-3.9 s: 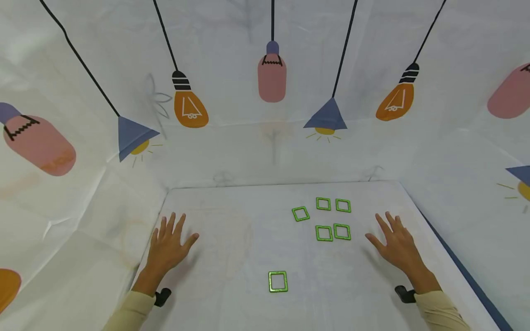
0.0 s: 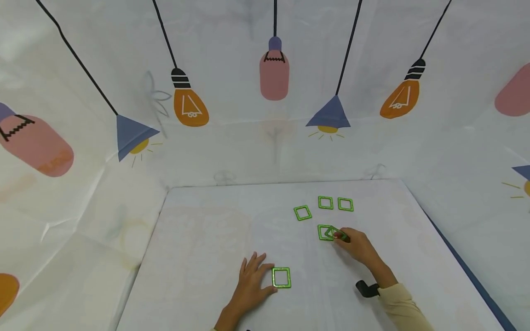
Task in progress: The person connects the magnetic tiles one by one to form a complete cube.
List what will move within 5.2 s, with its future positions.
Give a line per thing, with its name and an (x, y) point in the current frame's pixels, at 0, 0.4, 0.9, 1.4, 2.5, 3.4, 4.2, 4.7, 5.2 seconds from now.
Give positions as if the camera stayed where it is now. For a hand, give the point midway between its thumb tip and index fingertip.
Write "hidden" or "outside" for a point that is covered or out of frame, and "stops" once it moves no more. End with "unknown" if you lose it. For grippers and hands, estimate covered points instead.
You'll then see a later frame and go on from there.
green square magnetic tile: (336, 234) (307, 249) (285, 266) hidden (284, 268) (284, 268) (283, 267) stops
left hand: (276, 283) (277, 283) (278, 286) (278, 286) (278, 285) (280, 274) stops
right hand: (338, 244) (308, 258) (286, 273) unknown

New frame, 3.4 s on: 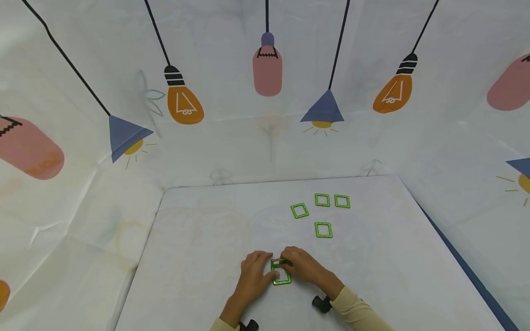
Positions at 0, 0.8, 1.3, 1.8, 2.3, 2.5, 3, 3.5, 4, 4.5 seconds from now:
green square magnetic tile: (282, 275) (285, 274) (287, 269) stops
green square magnetic tile: (323, 230) (323, 230) (324, 230) (326, 229) (327, 233) (319, 237) (301, 249) (296, 254) stops
right hand: (281, 269) (311, 248) (331, 229) (330, 235) (328, 242) (320, 246) (301, 258) (296, 263) stops

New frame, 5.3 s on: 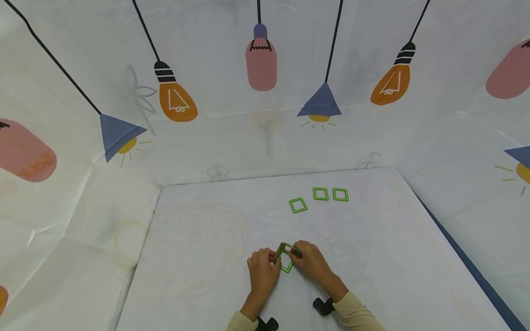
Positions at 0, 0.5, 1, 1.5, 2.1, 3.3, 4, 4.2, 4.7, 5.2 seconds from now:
green square magnetic tile: (277, 253) (278, 253) (280, 254) (278, 254) (278, 257) (282, 260) stops
green square magnetic tile: (298, 205) (298, 205) (298, 205) (298, 205) (298, 205) (305, 207) (308, 228) (305, 232) (302, 240) (296, 245)
left hand: (278, 262) (270, 252) (284, 246) (281, 249) (278, 252) (281, 256) stops
right hand: (293, 258) (292, 257) (292, 255) (295, 251) (311, 217) (308, 208) (312, 236) (311, 240) (307, 249) (301, 254)

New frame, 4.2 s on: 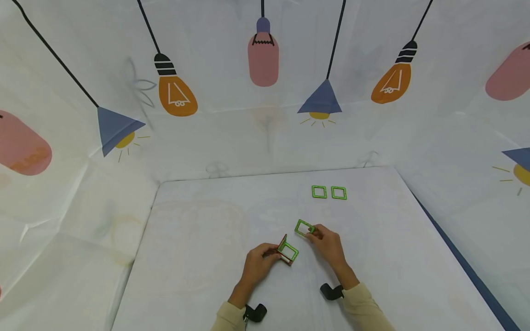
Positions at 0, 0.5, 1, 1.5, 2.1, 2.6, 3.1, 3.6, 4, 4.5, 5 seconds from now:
green square magnetic tile: (282, 243) (282, 243) (282, 243) (283, 242) (282, 243) (282, 244) (283, 244) (282, 248) (278, 249) (278, 254) (277, 257)
green square magnetic tile: (305, 229) (301, 236) (295, 241) (295, 241) (295, 241) (295, 241) (295, 241) (294, 240) (286, 239) (284, 242) (283, 245)
left hand: (281, 255) (281, 254) (281, 254) (282, 254) (283, 253) (279, 244) (288, 240) (287, 241) (280, 243) (279, 248) (278, 250)
right hand: (310, 237) (306, 246) (300, 250) (298, 251) (296, 250) (296, 251) (297, 250) (296, 249) (312, 231) (326, 202) (321, 199)

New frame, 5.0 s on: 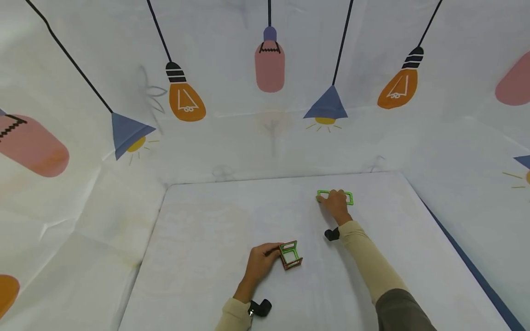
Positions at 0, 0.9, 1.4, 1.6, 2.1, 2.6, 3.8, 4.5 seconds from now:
green square magnetic tile: (291, 257) (290, 253) (292, 248) stops
green square magnetic tile: (294, 264) (295, 259) (297, 253) (299, 251) (301, 251) (301, 250) (302, 247) (302, 245)
green square magnetic tile: (282, 257) (283, 255) (286, 251) (287, 251) (289, 251) (289, 252) (293, 255) (294, 256)
green square magnetic tile: (325, 196) (316, 195) (313, 213) (309, 222) (303, 235) (300, 238) (293, 239) (293, 238)
right hand: (326, 202) (322, 194) (319, 216) (316, 227) (310, 242) (308, 245) (302, 241) (301, 240)

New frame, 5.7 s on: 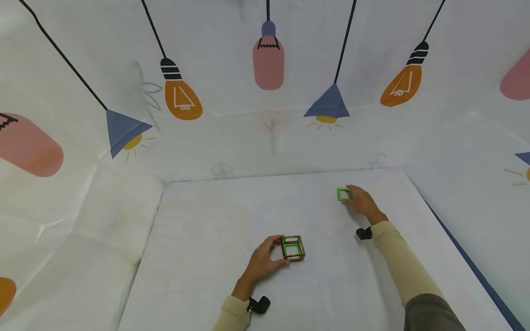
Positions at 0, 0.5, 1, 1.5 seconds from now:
green square magnetic tile: (344, 194) (345, 196) (330, 208) (304, 232)
right hand: (349, 195) (347, 197) (331, 210) (303, 236)

